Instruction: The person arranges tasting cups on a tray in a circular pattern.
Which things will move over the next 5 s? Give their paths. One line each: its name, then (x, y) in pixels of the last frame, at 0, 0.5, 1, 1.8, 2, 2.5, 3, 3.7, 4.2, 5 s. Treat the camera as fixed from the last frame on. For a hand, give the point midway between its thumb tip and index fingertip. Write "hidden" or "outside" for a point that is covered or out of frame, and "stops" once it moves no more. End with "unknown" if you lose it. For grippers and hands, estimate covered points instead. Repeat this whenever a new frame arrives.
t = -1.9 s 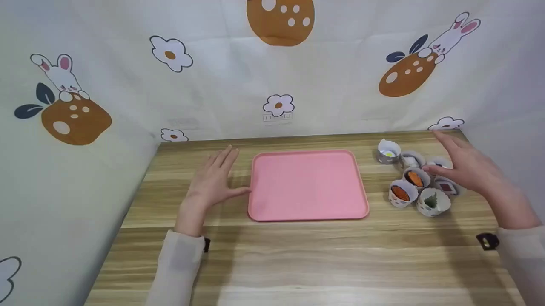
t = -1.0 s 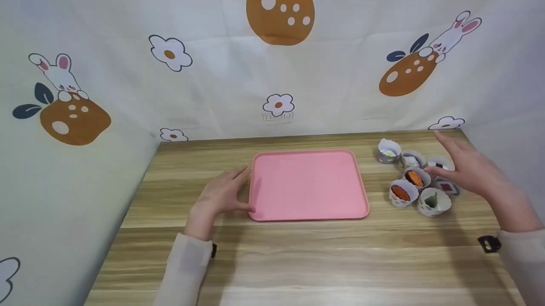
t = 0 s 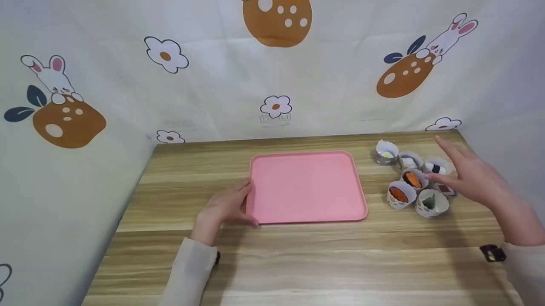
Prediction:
right hand: (426, 157) (433, 165) (450, 168) (455, 177) (455, 180) (448, 184) (446, 185) (444, 188) stops

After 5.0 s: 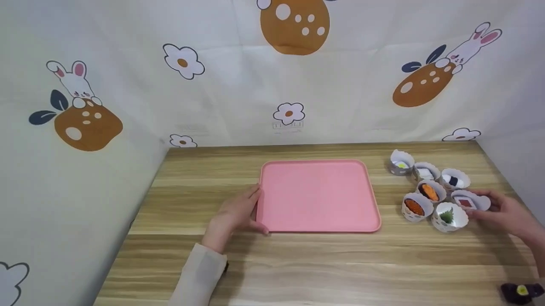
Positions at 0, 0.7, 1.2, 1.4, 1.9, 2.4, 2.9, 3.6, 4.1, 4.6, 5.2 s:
paper cup with red-centered square sushi: (468, 202) (478, 200) (479, 195) (477, 192) (471, 188) (458, 186) (446, 185) (433, 184) (427, 184) (412, 184) (396, 183)
right hand: (463, 204) (474, 200) (476, 194) (474, 192) (467, 188) (454, 186) (444, 185) (431, 186) (426, 186) (410, 185) (394, 184)

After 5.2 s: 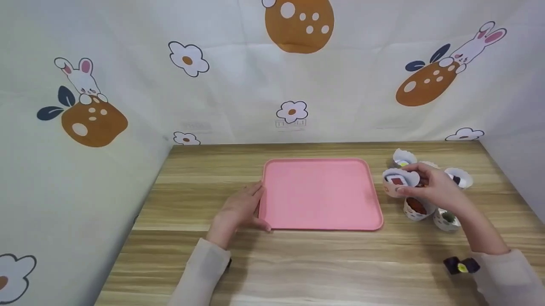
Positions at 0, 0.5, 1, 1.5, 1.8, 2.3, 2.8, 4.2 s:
paper cup with red-centered square sushi: (399, 182) (383, 178) (367, 174) (350, 169) (341, 167) (329, 162) (321, 159) (317, 164)
right hand: (397, 183) (380, 179) (364, 174) (348, 171) (340, 168) (328, 163) (320, 159) (315, 165)

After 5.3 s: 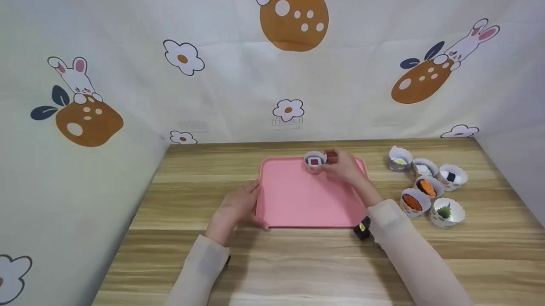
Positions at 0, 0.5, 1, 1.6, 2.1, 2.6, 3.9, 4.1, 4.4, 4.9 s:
right hand: (319, 160) (323, 161) (327, 162) (333, 164) (341, 165) (351, 166) (399, 174) (409, 176) (422, 180) (440, 188)

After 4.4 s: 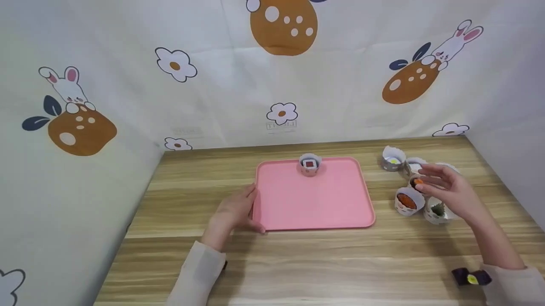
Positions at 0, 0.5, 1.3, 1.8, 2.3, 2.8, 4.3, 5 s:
paper cup with green leaf sushi: (440, 211) (440, 211) (440, 211) (441, 210) (440, 210) (442, 213) (429, 213) (406, 206)
right hand: (415, 179) (433, 186) (439, 201) (435, 208) (434, 210) (435, 211) (423, 212) (400, 205)

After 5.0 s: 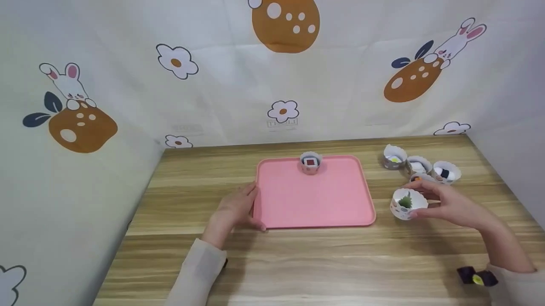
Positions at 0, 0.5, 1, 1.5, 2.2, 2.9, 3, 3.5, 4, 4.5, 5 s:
paper cup with green leaf sushi: (408, 204) (392, 194) (376, 186) (365, 182) (353, 177) (342, 174) (341, 174) (335, 173) (331, 173) stops
right hand: (401, 204) (387, 195) (370, 186) (360, 183) (348, 176) (337, 174) (336, 174) (331, 172) (327, 172) stops

